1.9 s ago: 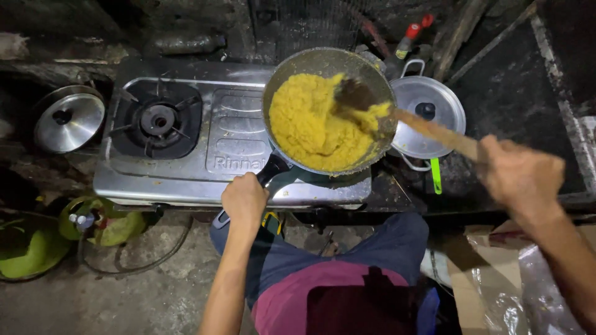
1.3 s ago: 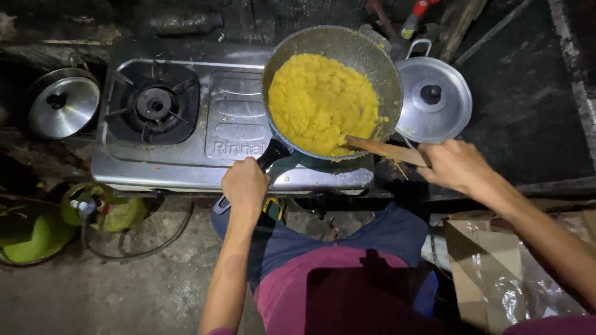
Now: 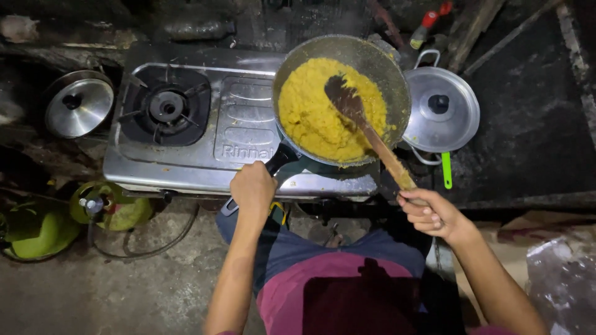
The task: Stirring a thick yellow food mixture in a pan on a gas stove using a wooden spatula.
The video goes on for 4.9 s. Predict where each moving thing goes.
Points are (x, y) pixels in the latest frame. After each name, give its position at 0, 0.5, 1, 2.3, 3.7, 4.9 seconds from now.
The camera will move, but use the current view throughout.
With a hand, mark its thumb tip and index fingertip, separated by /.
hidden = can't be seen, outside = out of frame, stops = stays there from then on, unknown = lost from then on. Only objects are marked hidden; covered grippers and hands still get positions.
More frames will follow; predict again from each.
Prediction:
wooden spatula: (374, 140) (408, 127) (388, 114) (401, 121) (356, 159) (340, 160)
right hand: (405, 193)/(405, 202) (458, 179)/(467, 163) (420, 141)/(429, 135) (450, 163)/(457, 148) (382, 204)/(385, 194) (359, 203)/(372, 200)

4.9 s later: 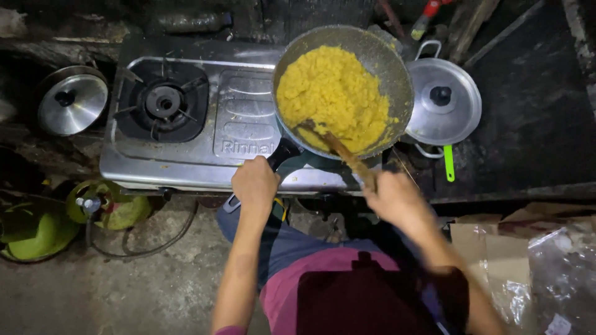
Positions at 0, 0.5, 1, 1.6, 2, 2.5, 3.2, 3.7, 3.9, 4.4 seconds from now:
wooden spatula: (343, 153) (341, 138) (351, 122) (404, 64) (404, 80) (424, 97) (420, 53) (378, 63) (388, 74) (427, 98)
right hand: (363, 196)/(376, 193) (349, 185)/(350, 183) (375, 194)/(379, 185) (462, 74)/(473, 74) (451, 97)/(453, 81) (489, 111)/(500, 110) (492, 43)/(498, 46) (425, 62)/(434, 49) (431, 80)/(441, 65) (486, 102)/(500, 109)

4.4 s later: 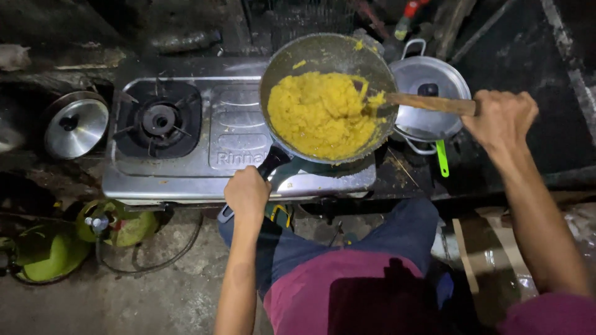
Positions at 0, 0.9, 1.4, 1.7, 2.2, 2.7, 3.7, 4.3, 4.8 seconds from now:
wooden spatula: (413, 100) (374, 130) (354, 128) (387, 124) (433, 102) (433, 110) (435, 108) (421, 97) (385, 140)
right hand: (470, 101)/(484, 107) (435, 136)/(441, 147) (397, 144)/(406, 144) (427, 149)/(444, 138) (508, 100)/(516, 124) (494, 134)/(516, 132) (495, 115)/(510, 117) (505, 109)/(528, 114) (472, 151)/(483, 161)

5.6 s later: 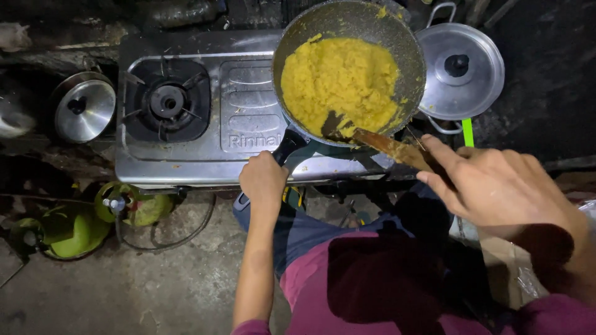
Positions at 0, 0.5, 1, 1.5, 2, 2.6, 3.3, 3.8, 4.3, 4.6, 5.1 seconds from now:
wooden spatula: (377, 141) (341, 140) (343, 136) (342, 133) (366, 138) (425, 137) (377, 163) (333, 128) (342, 130) (396, 129) (413, 134)
right hand: (428, 176)/(433, 132) (356, 185)/(373, 155) (358, 186)/(372, 158) (352, 193)/(358, 173) (382, 212)/(377, 190) (454, 202)/(461, 172) (427, 225)/(403, 204) (332, 173)/(330, 168) (347, 193)/(344, 172) (405, 206)/(403, 180) (407, 201)/(425, 175)

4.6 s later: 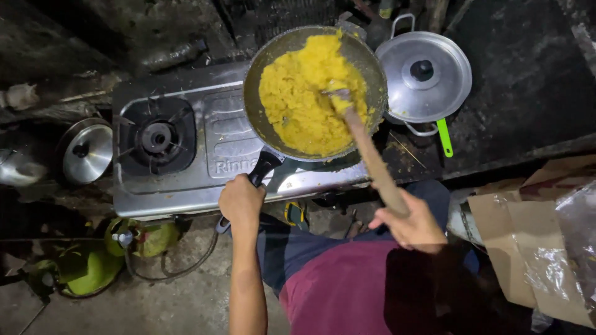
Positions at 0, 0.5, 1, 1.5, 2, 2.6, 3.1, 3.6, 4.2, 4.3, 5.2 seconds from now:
wooden spatula: (361, 140) (384, 141) (388, 130) (352, 158) (310, 145) (328, 152) (393, 124) (416, 86) (450, 75) (426, 76) (355, 88)
right hand: (380, 213)/(376, 187) (387, 207)/(403, 179) (419, 207)/(418, 194) (397, 199)/(397, 187) (310, 185)/(313, 174) (332, 209)/(331, 191) (442, 167)/(438, 130) (510, 94)/(512, 72) (566, 38)/(578, 35) (503, 65)/(528, 70) (401, 81)/(409, 91)

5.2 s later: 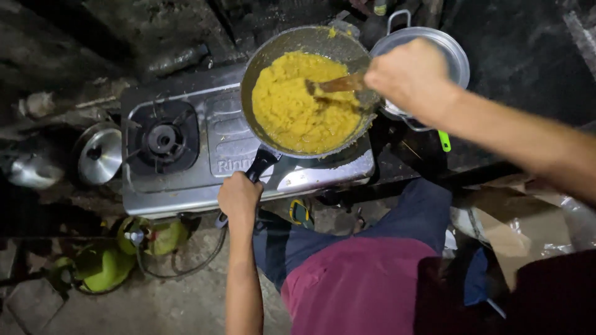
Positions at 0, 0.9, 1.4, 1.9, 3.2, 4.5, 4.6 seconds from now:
wooden spatula: (343, 84) (340, 145) (325, 125) (330, 122) (360, 77) (401, 65) (410, 79)
right hand: (389, 75)/(397, 85) (380, 169)/(391, 165) (358, 164)/(362, 177) (357, 167)/(357, 183) (416, 70)/(425, 71) (479, 71)/(490, 68) (481, 83)/(497, 88)

